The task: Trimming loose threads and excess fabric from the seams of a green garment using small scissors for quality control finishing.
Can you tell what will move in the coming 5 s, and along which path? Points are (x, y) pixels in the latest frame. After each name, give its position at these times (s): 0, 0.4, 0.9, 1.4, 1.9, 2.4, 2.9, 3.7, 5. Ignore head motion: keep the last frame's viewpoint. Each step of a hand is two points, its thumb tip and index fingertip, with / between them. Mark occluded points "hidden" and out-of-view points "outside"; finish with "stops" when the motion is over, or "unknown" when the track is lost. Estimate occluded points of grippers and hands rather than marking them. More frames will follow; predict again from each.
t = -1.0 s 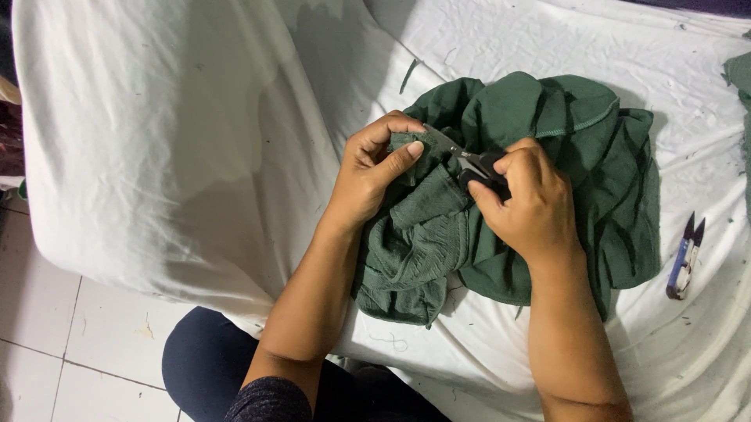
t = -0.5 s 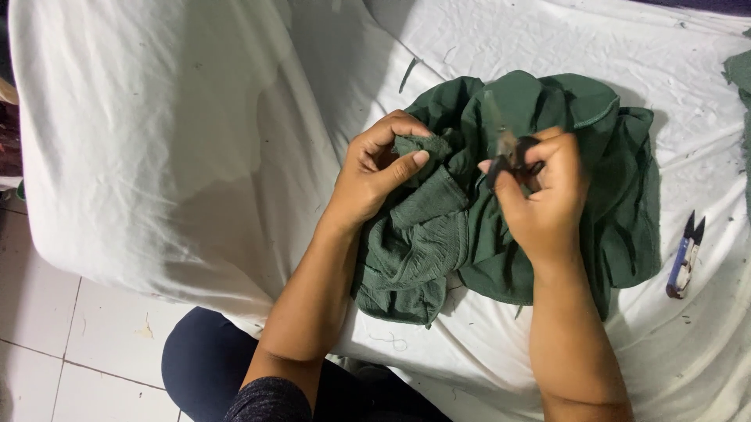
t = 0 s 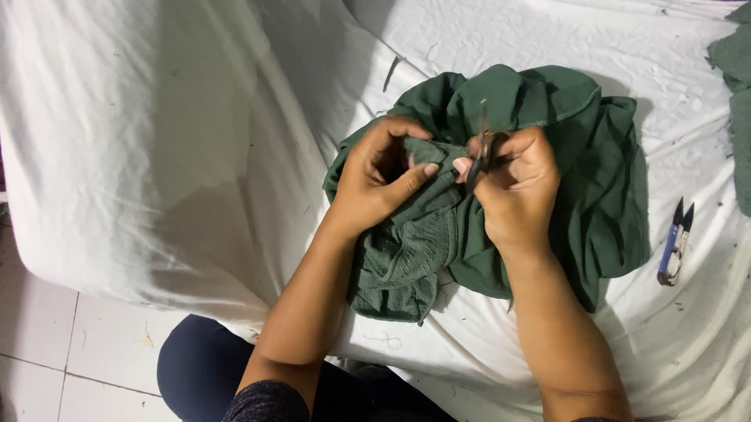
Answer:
black-handled scissors: (483, 150) (498, 137) (506, 131) (502, 136) (514, 155) (523, 140) (484, 142) (505, 164) (426, 189)
left hand: (431, 165)/(425, 134) (438, 145)/(420, 116) (357, 129)/(366, 140) (438, 152)/(428, 131) (440, 157)/(431, 140) (453, 172)/(450, 149) (445, 168)/(436, 141) (449, 167)/(445, 146) (391, 129)/(392, 124)
right hand: (459, 160)/(500, 154) (464, 153)/(496, 149) (473, 151)/(503, 147) (466, 159)/(498, 153) (481, 149)/(529, 162) (485, 146)/(523, 148) (466, 155)/(503, 159) (476, 159)/(514, 175) (428, 207)/(420, 231)

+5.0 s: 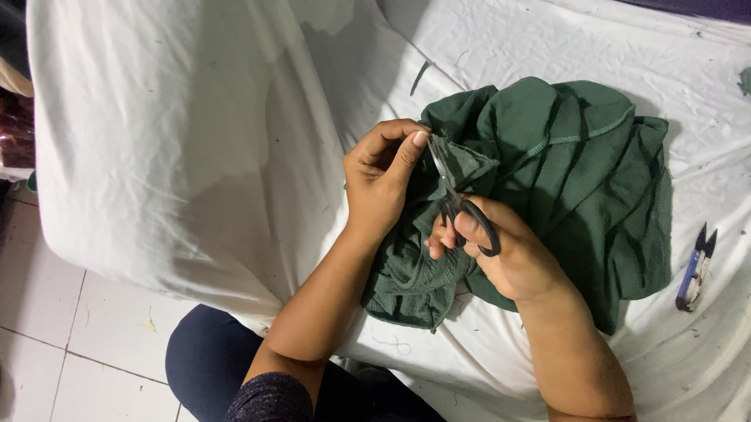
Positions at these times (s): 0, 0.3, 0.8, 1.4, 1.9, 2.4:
black-handled scissors: (454, 197) (450, 196) (455, 187) (562, 168) (531, 172) (544, 153)
left hand: (424, 134)/(425, 129) (420, 132)/(421, 129) (434, 143)/(436, 139) (454, 155)/(439, 128) (458, 155)/(463, 133) (458, 161)/(454, 129)
right hand: (456, 216)/(445, 239) (455, 215)/(449, 244) (456, 206)/(443, 231) (528, 185)/(540, 145) (494, 198)/(503, 199) (506, 180)/(513, 177)

